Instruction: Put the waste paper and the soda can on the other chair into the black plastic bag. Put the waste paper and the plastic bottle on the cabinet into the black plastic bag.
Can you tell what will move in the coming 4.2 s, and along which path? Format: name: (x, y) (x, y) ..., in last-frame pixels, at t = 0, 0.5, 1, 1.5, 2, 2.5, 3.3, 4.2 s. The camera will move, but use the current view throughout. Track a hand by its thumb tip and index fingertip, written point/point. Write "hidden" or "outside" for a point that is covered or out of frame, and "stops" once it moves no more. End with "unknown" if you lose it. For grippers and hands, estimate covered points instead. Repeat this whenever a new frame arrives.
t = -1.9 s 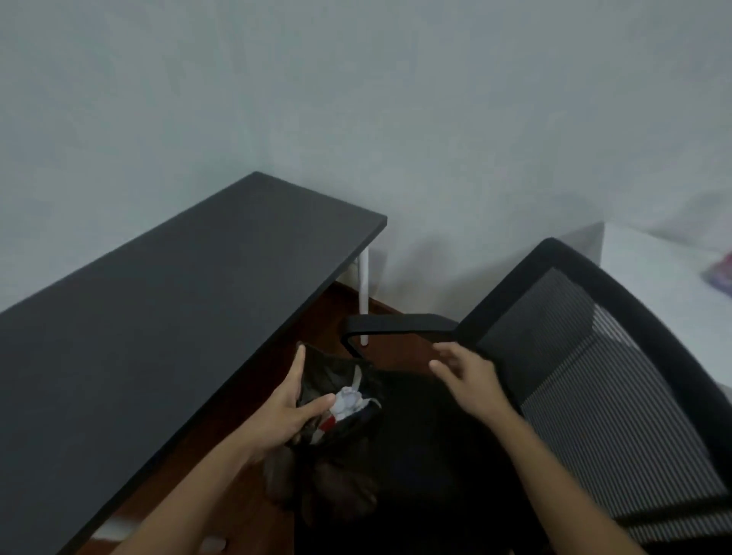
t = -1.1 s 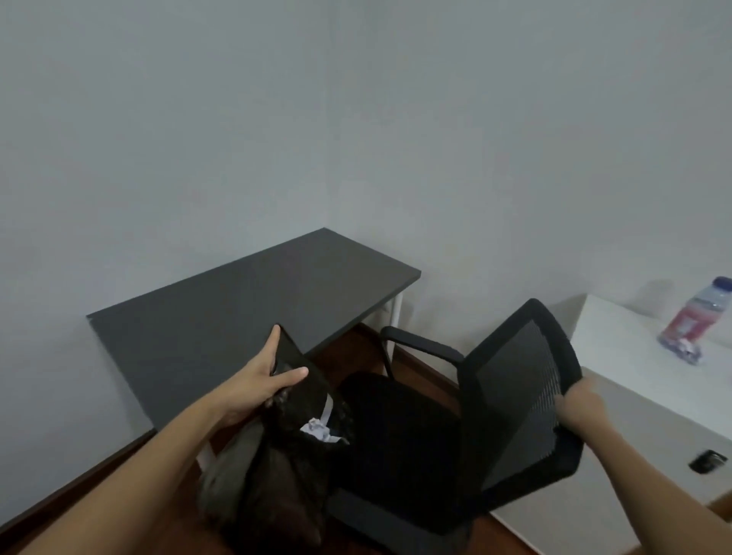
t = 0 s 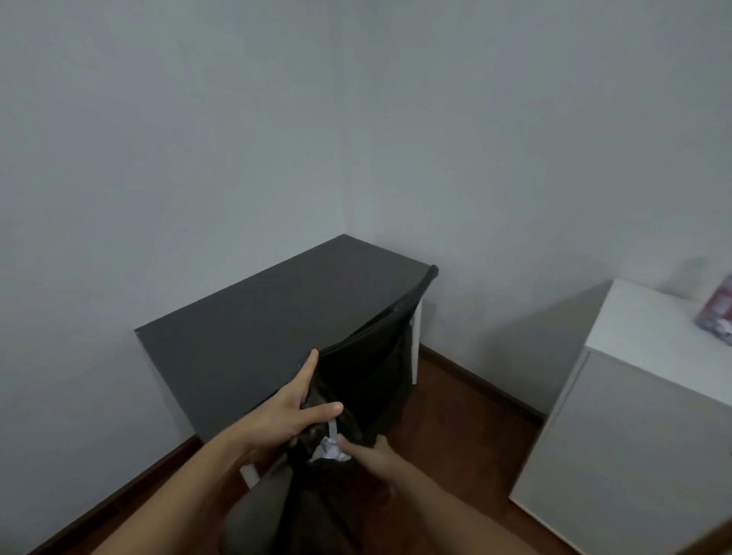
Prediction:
black plastic bag: (297, 486) (482, 412) (707, 294) (730, 280) (721, 286) (725, 259) (722, 257) (676, 282)
pink-label plastic bottle: (719, 307) (719, 307) (719, 307) (719, 307) (719, 307) (719, 307) outside (654, 298)
crumpled printed paper ball: (725, 330) (725, 330) (725, 330) (725, 330) (725, 330) outside hidden hidden
left hand: (345, 404)/(315, 343) (541, 347)/(488, 287) (708, 187)/(665, 154) outside/(703, 188) (716, 217)/(683, 191) outside/(702, 178) outside/(700, 174) outside/(721, 176)
right hand: (332, 439)/(378, 439) (520, 417)/(539, 421) outside outside outside outside outside outside/(728, 302)

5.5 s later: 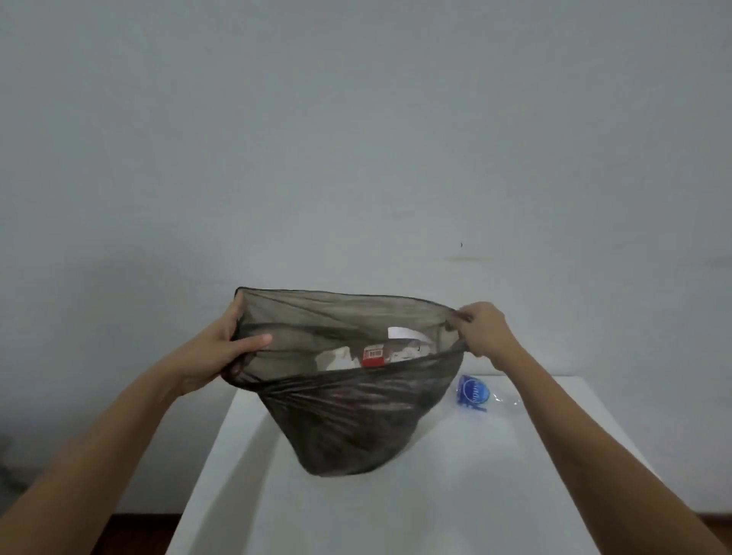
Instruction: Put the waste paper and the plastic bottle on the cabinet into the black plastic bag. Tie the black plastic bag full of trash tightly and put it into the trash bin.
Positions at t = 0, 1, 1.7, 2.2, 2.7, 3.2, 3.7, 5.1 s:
black plastic bag: (349, 389) (373, 402) (348, 404) (339, 388) (343, 423) (336, 433) (341, 444) (371, 460)
clear blue-label water bottle: (480, 395) (479, 245) hidden hidden hidden hidden hidden hidden
left hand: (279, 340)/(269, 291) (318, 322)/(290, 274) (267, 294)/(276, 277) (257, 400)/(245, 318) (323, 291)/(354, 305) (287, 281)/(302, 317) (251, 326)/(273, 361) (381, 384)/(365, 395)
right hand: (451, 316)/(449, 330) (432, 305)/(446, 272) (371, 366)/(352, 356) (361, 311)/(350, 320) (395, 283)/(391, 279) (421, 385)/(410, 373) (408, 311)/(413, 348) (399, 347)/(398, 364)

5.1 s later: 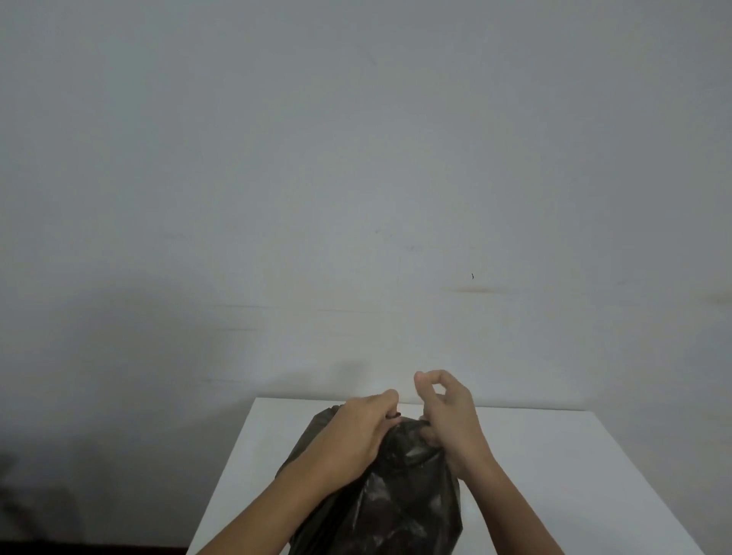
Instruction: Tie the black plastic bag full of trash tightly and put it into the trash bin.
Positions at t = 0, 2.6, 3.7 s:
black plastic bag: (389, 486) outside outside
left hand: (399, 410)/(384, 420) outside outside
right hand: (416, 374)/(414, 391) outside outside

